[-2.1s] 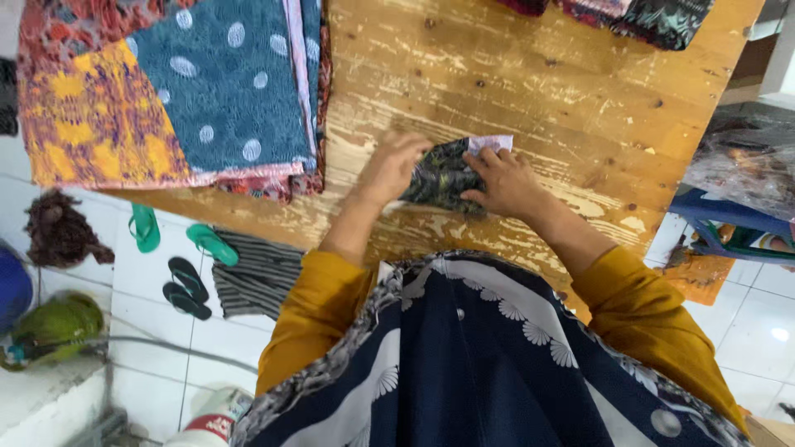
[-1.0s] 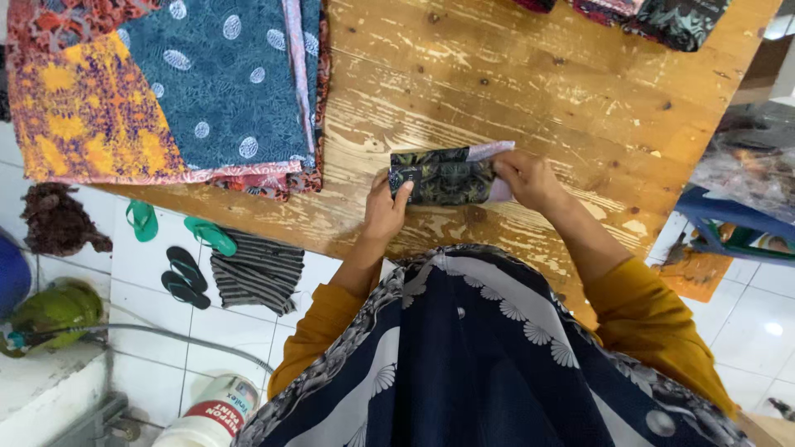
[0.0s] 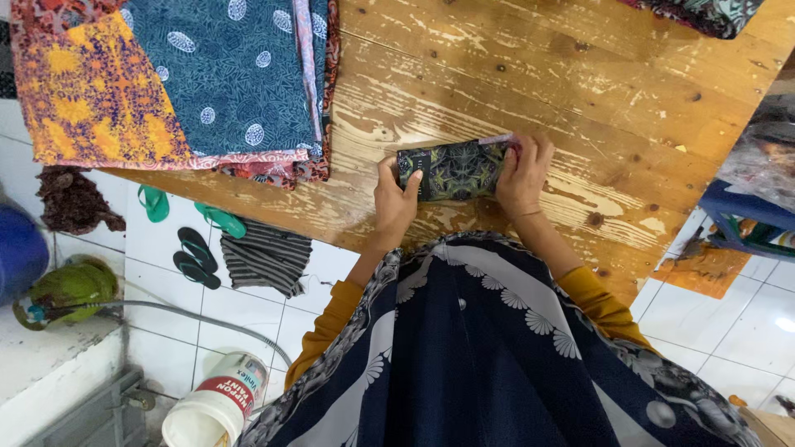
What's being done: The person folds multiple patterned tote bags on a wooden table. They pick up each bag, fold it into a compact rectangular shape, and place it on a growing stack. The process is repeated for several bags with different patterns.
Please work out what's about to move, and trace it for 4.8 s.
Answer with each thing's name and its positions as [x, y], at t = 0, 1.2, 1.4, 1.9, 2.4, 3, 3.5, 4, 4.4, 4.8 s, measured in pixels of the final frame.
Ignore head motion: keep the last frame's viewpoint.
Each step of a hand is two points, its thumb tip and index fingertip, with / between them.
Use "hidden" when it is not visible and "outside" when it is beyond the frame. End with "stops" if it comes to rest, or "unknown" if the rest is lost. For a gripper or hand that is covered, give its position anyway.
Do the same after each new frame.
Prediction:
dark green leaf-patterned tote bag with lilac patch: [453, 170] [454, 186] [496, 84] outside outside outside outside outside stops
teal, yellow and red patchwork tote bag: [161, 68] [161, 68] [161, 68] [161, 68] [161, 68] [161, 68] [161, 68] [161, 68] [162, 24] [170, 30]
left hand: [419, 172]/[399, 156] [416, 164]/[427, 146] [440, 55]/[455, 27] outside outside [312, 143]/[280, 100] [284, 159]/[273, 121] [251, 145]/[234, 106] [200, 134]/[218, 127] [212, 146]/[242, 147]
right hand: [512, 150]/[516, 137] [486, 186]/[482, 159] [551, 78]/[548, 63] outside outside outside outside outside [312, 134]/[285, 98] [282, 117]/[273, 99]

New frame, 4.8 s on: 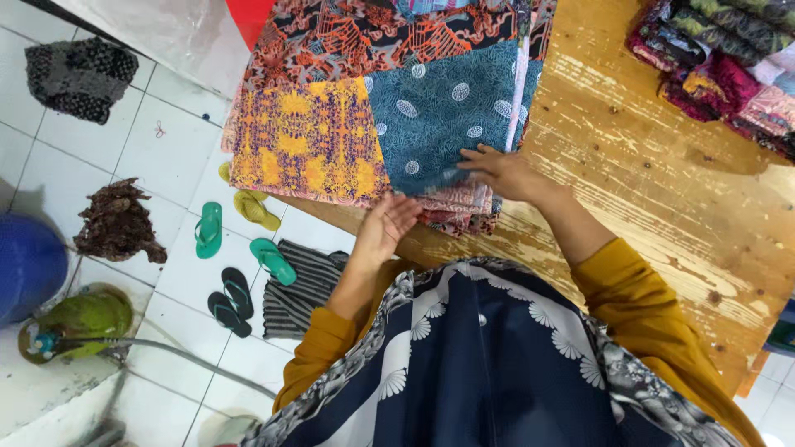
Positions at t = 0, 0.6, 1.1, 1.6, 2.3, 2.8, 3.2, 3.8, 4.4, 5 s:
teal, yellow and red patchwork tote bag: [379, 93] [404, 108] [736, 245] [725, 264] [671, 246] [695, 225] [655, 198] [637, 216] [623, 236] [647, 222]
left hand: [384, 192]/[404, 196] [285, 172]/[277, 156] [559, 172]/[568, 134] [555, 251]/[547, 220] outside [532, 243]/[547, 220] [540, 263]/[552, 227] [511, 260]/[515, 251] [605, 64]/[591, 32] [608, 169]/[620, 137]
right hand: [473, 177]/[460, 160] [568, 200]/[557, 190] outside [759, 370]/[757, 364] [723, 137]/[736, 141] [750, 136]/[787, 107] [651, 239]/[672, 218] [680, 338]/[684, 325] outside [709, 240]/[727, 215]

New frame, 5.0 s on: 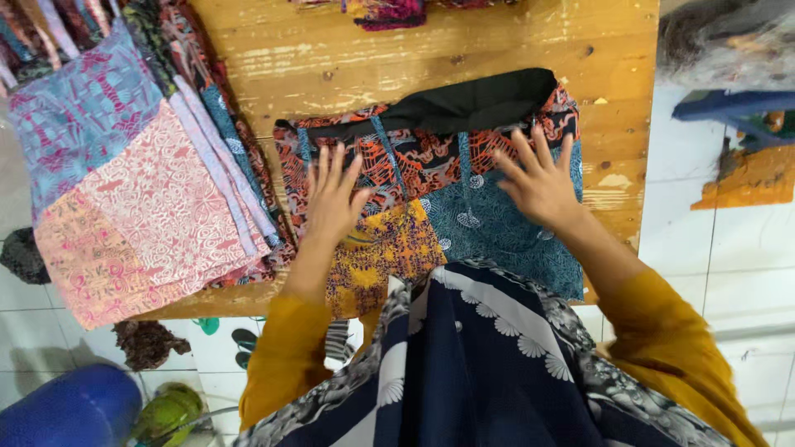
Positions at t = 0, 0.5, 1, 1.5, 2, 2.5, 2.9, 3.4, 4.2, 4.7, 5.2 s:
teal, yellow and red patchwork tote bag: [429, 199] [429, 200] [449, 210] [434, 198] [442, 184] [439, 174] [439, 195] [414, 196] [322, 173] [329, 157] [332, 145]
left hand: [353, 176]/[341, 142] [335, 227]/[319, 195] [337, 301]/[355, 289] [297, 188]/[311, 180] [307, 170]/[306, 170] [295, 164]/[296, 156] [304, 183]/[305, 172] [314, 267]/[313, 267] [359, 291]/[358, 289] [374, 298]/[372, 293] [319, 252]/[298, 242]
right hand: [507, 179]/[504, 147] [531, 220]/[532, 185] [598, 289]/[582, 274] [554, 149]/[556, 154] [560, 143]/[570, 133] [563, 101]/[563, 91] [560, 128]/[573, 117] [482, 69]/[487, 64] [290, 156]/[275, 135] [285, 35]/[271, 19] [244, 61]/[240, 50]

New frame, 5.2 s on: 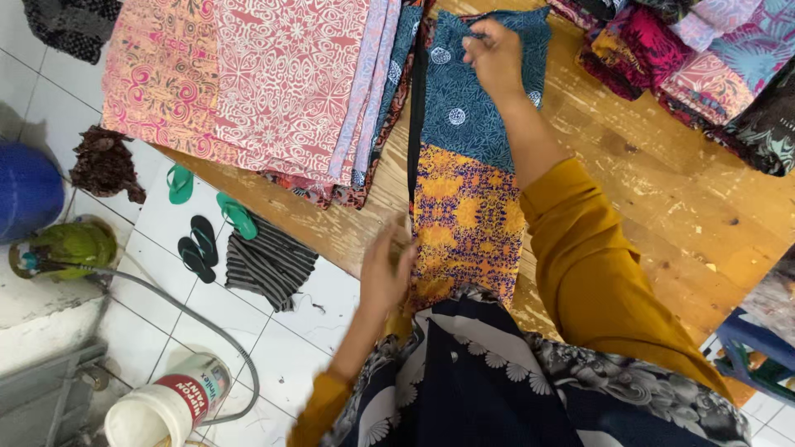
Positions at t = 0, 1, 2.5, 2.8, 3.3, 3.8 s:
teal, yellow and red patchwork tote bag: [470, 159] [466, 175] [499, 211] [491, 206] [489, 206] [502, 204]
left hand: [415, 246]/[396, 223] [445, 163]/[444, 137] [449, 295]/[446, 287] [443, 279]/[443, 274] [448, 266]/[439, 263] [463, 283]/[463, 264]
right hand: [462, 41]/[464, 29] [464, 120]/[479, 78] [529, 322]/[531, 301] [528, 272]/[535, 267] [511, 309]/[504, 274] [536, 305]/[536, 281]

